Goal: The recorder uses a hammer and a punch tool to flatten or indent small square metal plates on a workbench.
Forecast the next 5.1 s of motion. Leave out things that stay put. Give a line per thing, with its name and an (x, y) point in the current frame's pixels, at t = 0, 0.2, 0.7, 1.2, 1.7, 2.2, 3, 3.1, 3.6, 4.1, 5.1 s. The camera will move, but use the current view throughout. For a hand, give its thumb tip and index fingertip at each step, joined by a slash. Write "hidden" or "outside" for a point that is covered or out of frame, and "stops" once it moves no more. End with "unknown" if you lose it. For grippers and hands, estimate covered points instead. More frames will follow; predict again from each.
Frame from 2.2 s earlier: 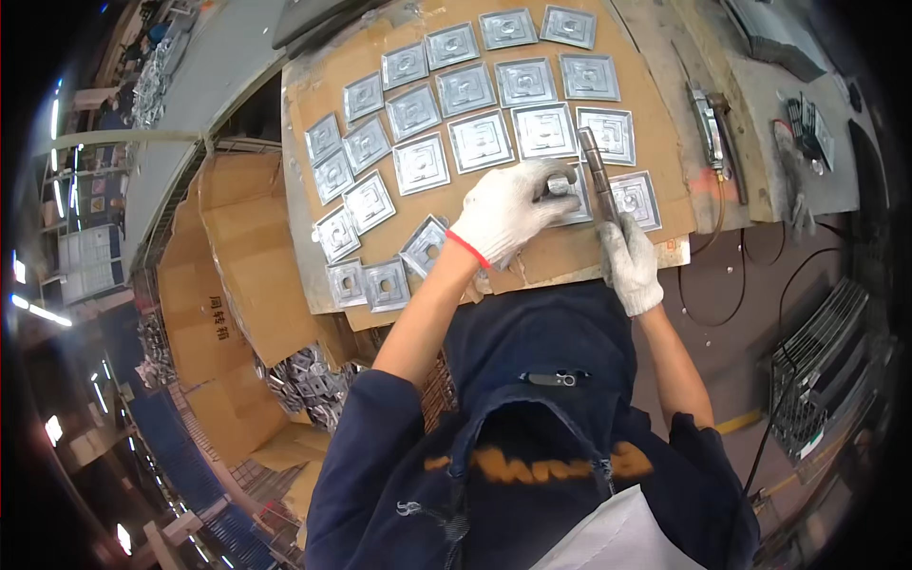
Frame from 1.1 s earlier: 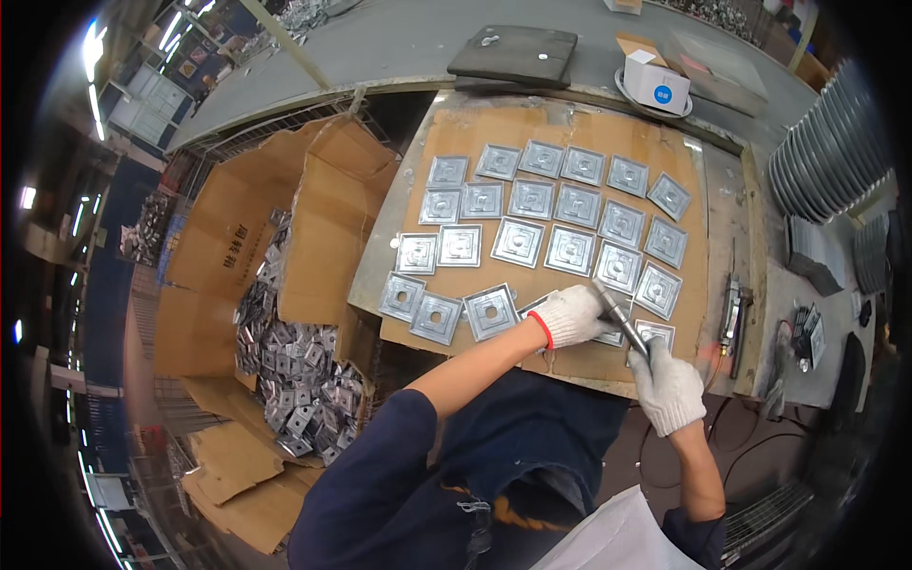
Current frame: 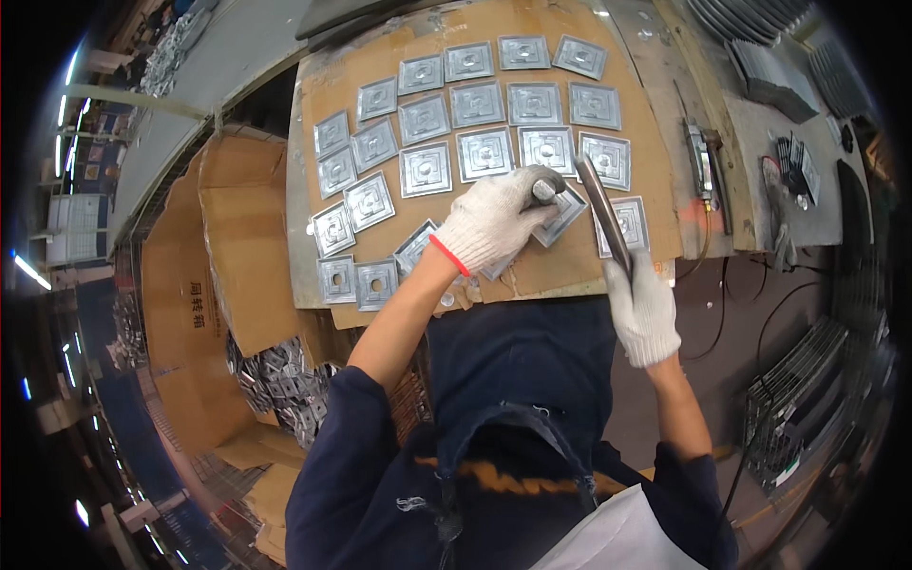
long steel striking rod: (604, 214) (578, 191) (624, 250) (589, 252) (599, 202) (694, 179) (703, 181) (750, 196) (734, 226) (678, 237) (688, 180)
short steel punch: (542, 192) (548, 203) (512, 182) (517, 181) (519, 181) (627, 203) (631, 220) (638, 219) (637, 218) (634, 210) (605, 114)
square metal plate: (556, 212) (558, 225) (539, 205) (541, 209) (573, 250) stops
square metal plate: (624, 227) (624, 227) (624, 227) (624, 227) (624, 227) (624, 227) (624, 227) (624, 227) (624, 227) (637, 223) (610, 214)
left hand: (550, 212)/(542, 187) (555, 223)/(556, 196) (534, 202)/(525, 180) (535, 200)/(530, 175) (537, 204)/(535, 179) (641, 225)/(625, 197) (631, 239)/(631, 215) (635, 239)/(635, 216) (644, 238)/(635, 209) (634, 226)/(635, 205) (622, 140)/(607, 123)
right hand: (609, 263)/(620, 260) (594, 227)/(614, 225) (612, 289)/(620, 292) (594, 295)/(609, 297) (611, 247)/(623, 241) (684, 207)/(668, 218) (694, 228)/(685, 234) (729, 258)/(724, 253) (722, 279)/(725, 277) (674, 275)/(681, 276) (676, 214)/(680, 219)

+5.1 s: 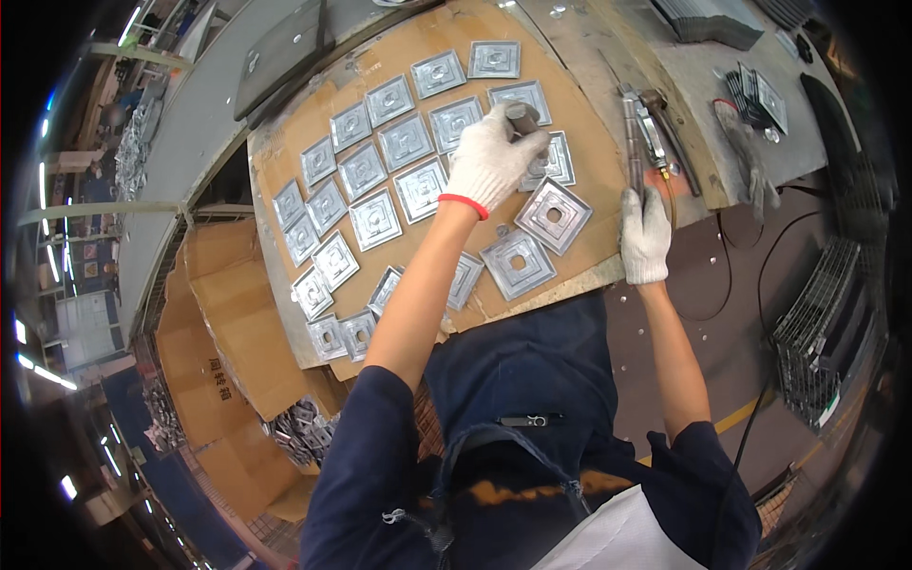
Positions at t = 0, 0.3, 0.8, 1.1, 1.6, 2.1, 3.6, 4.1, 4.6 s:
long steel striking rod: (634, 150) (632, 150) (603, 155) (629, 73) (628, 134) (594, 142) hidden hidden (453, 51)
short steel punch: (519, 115) (529, 129) (536, 133) (539, 130) (530, 126) (558, 150) (448, 138) (448, 144) (445, 146)
square metal plate: (547, 160) (547, 160) (547, 160) (547, 160) (547, 160) (578, 164) (566, 187) stops
left hand: (543, 137)/(526, 122) (550, 149)/(531, 131) (554, 153)/(535, 134) (557, 151)/(538, 135) (554, 146)/(536, 128) (571, 164)/(566, 136) (473, 156)/(459, 145) stops
right hand: (629, 190)/(638, 192) (626, 192)/(628, 198) (614, 188)/(623, 187) (611, 149)/(621, 134) (636, 195)/(647, 180) (609, 180)/(630, 182) unknown

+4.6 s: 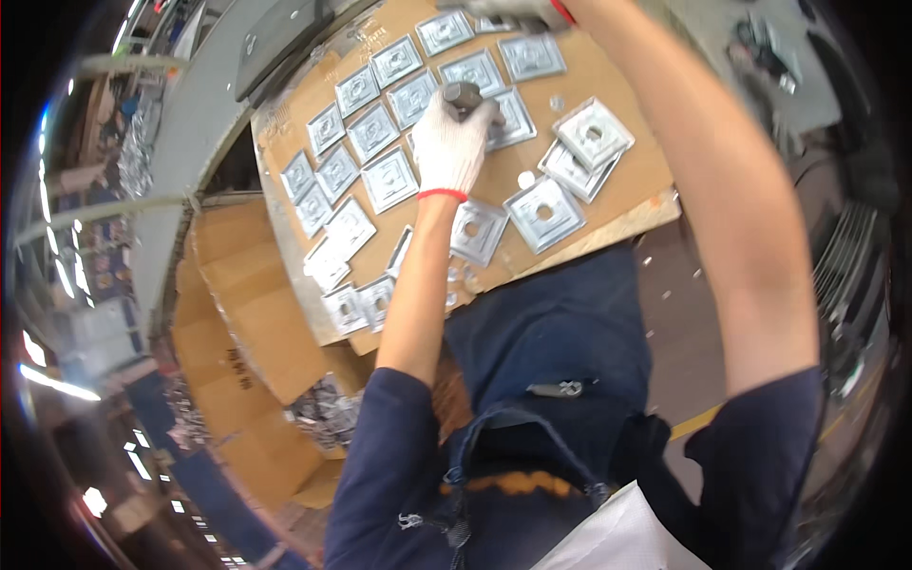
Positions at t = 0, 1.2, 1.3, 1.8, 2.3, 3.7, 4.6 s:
long steel striking rod: (463, 6) outside (522, 43) (587, 87) (571, 150) (627, 100) (432, 112)
short steel punch: (462, 100) (491, 98) (503, 92) (490, 99) (481, 93) (425, 129) (430, 116)
square metal plate: (506, 121) (506, 121) (506, 121) (506, 121) (516, 125) (506, 161) (506, 161)
left hand: (489, 107)/(476, 101) (517, 112)/(498, 105) (521, 108)/(505, 99) (513, 108)/(493, 102) (509, 114)/(493, 105) (448, 134)/(428, 130) (451, 127)/(434, 124)
right hand: (474, 21)/(508, 32) (574, 52)/(586, 58) (545, 96)/(570, 92) (608, 139)/(622, 137) (589, 190)/(607, 179) (634, 133)/(635, 146) (464, 138)/(496, 128)

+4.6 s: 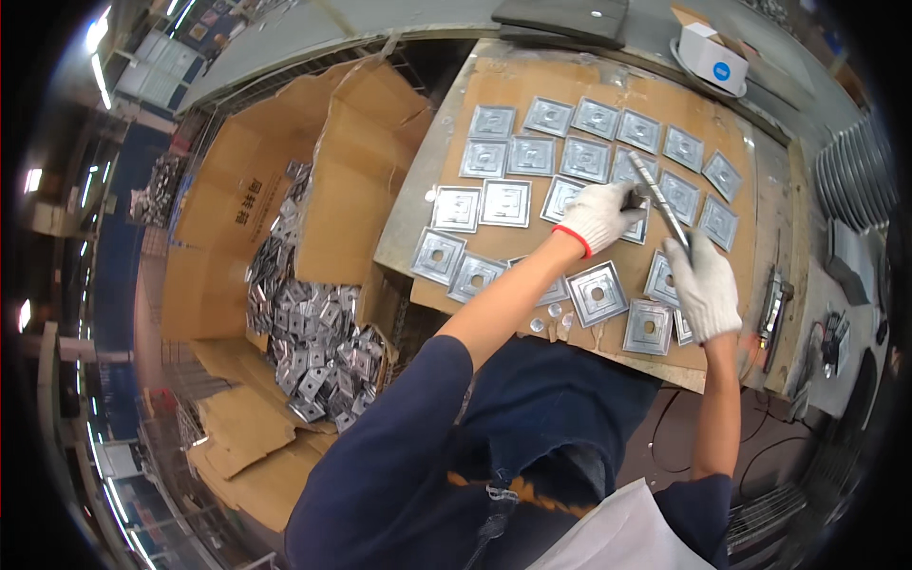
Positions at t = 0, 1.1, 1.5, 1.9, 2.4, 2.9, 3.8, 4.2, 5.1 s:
long steel striking rod: (661, 204) (693, 266) (640, 243) (668, 265) (599, 164) (649, 217) (613, 263) (612, 262) (594, 189)
short steel punch: (637, 194) (552, 163) (565, 179) (566, 185) (573, 184) (578, 181) (490, 179) (499, 180) (508, 180)
square metal plate: (628, 221) (628, 221) (622, 217) (645, 239) stops
square metal plate: (564, 201) (564, 201) (564, 201) (564, 201) (564, 201) (592, 211) stops
square metal plate: (504, 202) (504, 202) (504, 202) (504, 202) (504, 202) (504, 202) (504, 202) (504, 202) (529, 208)
left hand: (645, 217)/(631, 201) (574, 181)/(561, 173) (577, 197)/(567, 186) (582, 201)/(568, 189) (586, 202)/(572, 188) (592, 199)/(579, 187) (510, 189)/(499, 185) (520, 192)/(501, 188) (527, 194)/(510, 189)
right hand: (669, 243)/(681, 253) (687, 304)/(689, 308) (649, 266)/(662, 277) (681, 286)/(694, 301) (609, 213)/(631, 216) (637, 268)/(652, 275) (621, 294)/(631, 307) (623, 292)/(633, 305) (592, 242)/(607, 246)

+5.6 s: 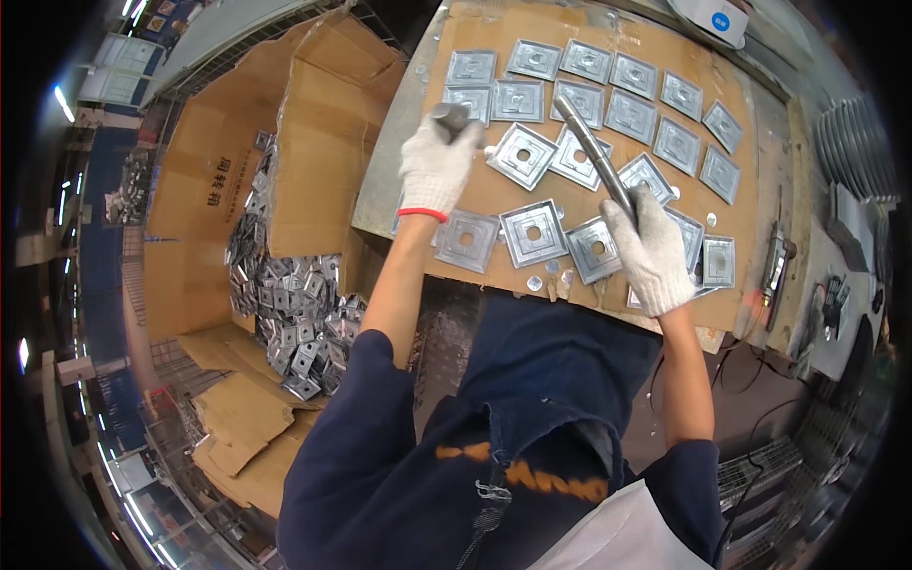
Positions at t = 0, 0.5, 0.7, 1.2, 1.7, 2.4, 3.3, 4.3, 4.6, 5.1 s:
long steel striking rod: (597, 157) (578, 202) (579, 201) (424, 77) (494, 107) (541, 150) (542, 143) (486, 33) (471, 74) (522, 115)
short steel punch: (450, 120) (418, 141) (420, 145) (429, 143) (422, 140) (432, 89) (456, 84) (458, 81) (465, 84) (441, 71)
left hand: (474, 130)/(459, 127) (440, 145)/(423, 146) (441, 150)/(420, 152) (446, 149)/(424, 152) (445, 146)/(430, 142) (456, 95)/(441, 95) (474, 93)/(458, 92) (478, 96)/(459, 96) (477, 95)/(460, 95) (462, 85)/(445, 86)
right hand: (606, 204)/(619, 209) (596, 236)/(607, 239) (593, 235)/(604, 238) (446, 150)/(480, 141) (514, 164)/(542, 170) (555, 186)/(575, 192) (556, 170)/(578, 178) (498, 72)/(526, 77) (478, 88)/(511, 88) (531, 144)/(557, 148)

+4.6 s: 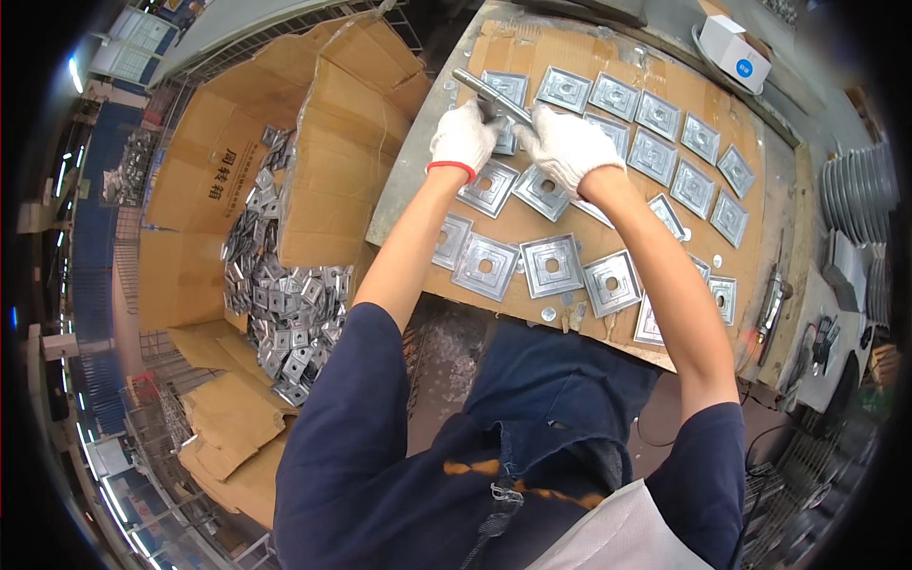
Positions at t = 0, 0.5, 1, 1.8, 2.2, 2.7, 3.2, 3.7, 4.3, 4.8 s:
long steel striking rod: (502, 103) (544, 148) (510, 116) (615, 137) (609, 106) (576, 86) (596, 167) (572, 118) (644, 162) (673, 177)
short steel punch: (487, 108) (466, 93) (464, 95) (530, 103) (532, 106) (542, 107) (542, 95) (517, 98) (567, 98) (589, 112)
square metal plate: (502, 135) (492, 126) (485, 133) (470, 137) stops
square metal plate: (545, 132) (545, 132) (545, 132) (545, 132) (545, 132) (545, 132) (560, 128) (540, 129) (526, 133) (516, 137)
left hand: (499, 121)/(481, 119) (486, 110)/(467, 109) (474, 110)/(463, 101) (546, 118)/(527, 114) (546, 123)/(524, 113) (556, 122)/(533, 115) (552, 110)/(536, 104) (533, 117)/(522, 109) (592, 117)/(577, 110) (604, 129)/(586, 119)
right hand: (508, 119)/(538, 120) (552, 178)/(574, 183) (507, 127)/(536, 135) (628, 163)/(640, 182) (624, 140)/(634, 154) (593, 124)/(611, 129) (605, 193)/(619, 199) (581, 155)/(593, 160) (654, 195)/(658, 201) (679, 207)/(683, 220)

